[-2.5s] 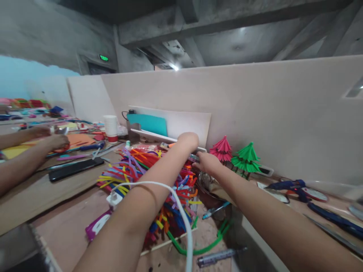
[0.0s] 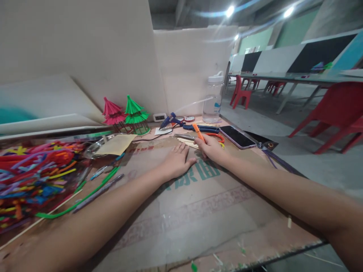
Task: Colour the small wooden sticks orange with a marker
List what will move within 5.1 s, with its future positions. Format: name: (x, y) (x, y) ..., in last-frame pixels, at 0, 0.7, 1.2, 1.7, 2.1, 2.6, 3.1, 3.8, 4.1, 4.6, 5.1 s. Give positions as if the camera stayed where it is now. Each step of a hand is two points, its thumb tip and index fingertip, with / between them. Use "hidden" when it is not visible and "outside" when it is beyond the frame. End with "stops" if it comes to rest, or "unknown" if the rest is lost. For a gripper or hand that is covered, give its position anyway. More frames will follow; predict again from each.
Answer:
orange marker: (199, 134) (199, 135) (198, 142) (196, 148) (195, 144) (179, 160) (163, 158) (185, 145) (178, 148) (179, 147) (177, 151)
orange marker cap: (195, 126) (196, 127) (193, 138) (191, 148) (188, 142) (173, 160) (162, 158) (150, 157) (148, 149) stops
small wooden stick: hidden hidden hidden hidden hidden (186, 172) (166, 174) stops
left hand: (196, 159)/(189, 147) (178, 196)/(184, 188) (168, 175)/(171, 171) (148, 160)/(152, 158) (150, 159)/(152, 156) (150, 158)/(153, 156) (155, 161)/(160, 154) (152, 161)/(153, 155) (163, 188)/(171, 180) stops

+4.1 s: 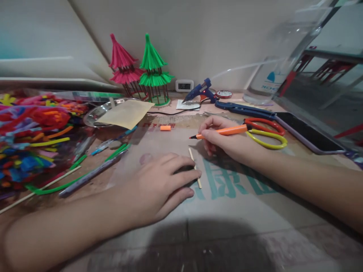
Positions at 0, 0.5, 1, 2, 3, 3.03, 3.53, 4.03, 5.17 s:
orange marker: (222, 132) (224, 131) (221, 138) (223, 131) (231, 125) (232, 125) (222, 130) (218, 134) (201, 137)
small wooden stick: (195, 168) (196, 168) (196, 169) (196, 166) (192, 150) (191, 149) (164, 62) (156, 52) (158, 87)
left hand: (192, 192)/(202, 179) (192, 189)/(203, 179) (192, 188)/(203, 180) (189, 185)/(204, 179) (181, 156)/(186, 155) (182, 156)/(187, 156) (176, 57)/(171, 76) (161, 36)/(163, 70) (160, 99)/(166, 107)
right hand: (199, 130)/(203, 133) (199, 129)/(207, 133) (197, 133)/(193, 138) (203, 129)/(191, 133) (213, 116)/(203, 117) (214, 115)/(204, 116) (205, 122)/(199, 125) (202, 125)/(196, 129) (204, 147)/(198, 146)

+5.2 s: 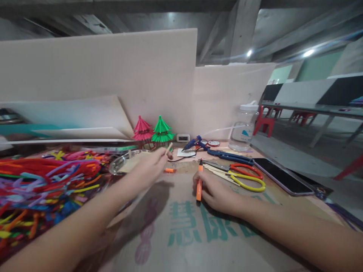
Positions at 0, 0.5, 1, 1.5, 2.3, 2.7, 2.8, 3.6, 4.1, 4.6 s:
orange marker: (200, 182) (203, 173) (197, 174) (197, 180) (200, 187) stops
orange marker cap: (169, 171) (179, 169) (181, 172) (183, 178) (183, 186) stops
small wooden stick: (168, 149) (173, 166) (176, 168) (178, 172) hidden hidden hidden hidden (214, 195) (191, 165)
scissors with yellow and red handles: (235, 175) (235, 175) (235, 175) (235, 175) (234, 174) (234, 173) (234, 173) (247, 147) (237, 170) (233, 180)
pale yellow paper sheet: (133, 162) (160, 153) (167, 159) (162, 162) (154, 165) (137, 163) (137, 162) (135, 163) stops
left hand: (170, 158)/(173, 161) (177, 168)/(175, 171) (178, 171)/(177, 173) (180, 177)/(178, 180) (147, 162)/(135, 161) (130, 162)/(122, 163) (134, 158)/(124, 163) (185, 160)/(173, 164) (211, 199)/(215, 207) (190, 168)/(199, 172)
right hand: (202, 191)/(196, 190) (200, 177)/(194, 168) (199, 177)/(193, 174) (197, 183)/(191, 180) (232, 164)/(229, 165) (248, 178)/(233, 165) (248, 179)/(230, 164) (234, 154)/(234, 146) (218, 184)/(217, 169) (218, 191)/(213, 165)

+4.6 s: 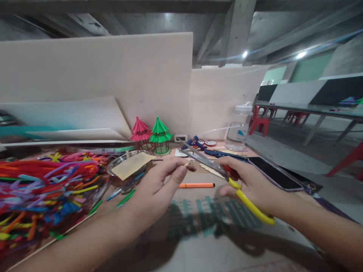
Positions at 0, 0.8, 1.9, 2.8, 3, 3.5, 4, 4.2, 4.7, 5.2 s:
small wooden stick: (188, 164) hidden hidden hidden hidden (192, 176) hidden hidden hidden hidden
scissors with yellow and red handles: (227, 178) (221, 182) (222, 182) (220, 182) (221, 184) stops
left hand: (186, 167)/(195, 171) (189, 174)/(191, 185) (188, 175)/(185, 193) (182, 178)/(184, 195) (179, 179)/(185, 196) (183, 179)/(186, 197) (183, 181)/(188, 196) (182, 184)/(187, 200) (187, 179)/(189, 195) (189, 178)/(189, 195)
right hand: (213, 189)/(209, 164) (210, 206)/(204, 174) (209, 209)/(204, 178) (211, 206)/(203, 174) (211, 208)/(205, 179) (210, 208)/(207, 181) (210, 216)/(204, 179) (210, 219)/(205, 179) (210, 217)/(201, 178) (213, 204)/(204, 184)

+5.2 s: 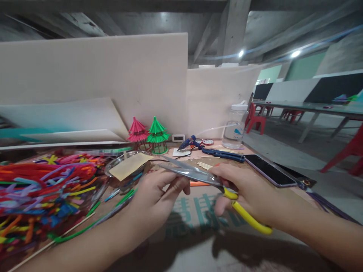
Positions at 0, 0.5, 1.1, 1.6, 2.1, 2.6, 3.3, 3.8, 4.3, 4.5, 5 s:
small wooden stick: hidden (184, 164) hidden hidden (183, 165) hidden hidden hidden (187, 193) (190, 199) (191, 208)
small wooden stick: hidden hidden hidden hidden hidden hidden (223, 175) (217, 176) (212, 181) (207, 185) (209, 192)
scissors with yellow and red handles: (217, 182) (221, 176) (217, 178) (218, 181) (223, 175) (218, 176) (238, 169) stops
left hand: (186, 177)/(186, 193) (188, 165)/(194, 172) (180, 172)/(186, 185) (179, 174)/(182, 190) (180, 167)/(189, 177) (184, 166)/(189, 177) (186, 167)/(185, 171) (187, 169)/(186, 168) (191, 192)/(196, 199) (199, 198)/(204, 214) (202, 210)/(205, 227)
right hand: (210, 201)/(201, 182) (209, 193)/(202, 168) (208, 204)/(198, 169) (209, 201)/(203, 178) (209, 190)/(213, 176) (209, 192)/(204, 172) (232, 167)/(232, 163) (232, 179)/(235, 182) (216, 191)/(215, 192) (211, 182)/(206, 178) (210, 185)/(210, 187)

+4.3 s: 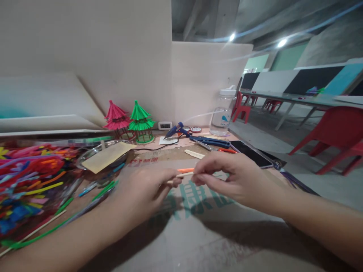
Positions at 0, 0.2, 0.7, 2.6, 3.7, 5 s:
orange marker: (184, 171) (184, 171) (184, 171) (202, 160) (187, 162) (188, 162)
orange marker cap: (165, 173) (165, 173) (165, 173) (155, 161) (155, 168) (155, 168)
small wooden stick: (170, 182) (172, 189) (174, 197) hidden hidden hidden
small wooden stick: (196, 169) (190, 173) (192, 180) (193, 192) (177, 189) (179, 189)
left hand: (174, 181)/(180, 188) (182, 187)/(186, 202) (185, 198)/(188, 214) (159, 166)/(158, 168) (181, 210)/(182, 200) (180, 209)/(183, 195)
right hand: (199, 178)/(198, 180) (193, 169)/(188, 166) (192, 174)/(192, 176) (190, 156)/(190, 169) (172, 155)/(170, 169) (179, 165)/(184, 168)

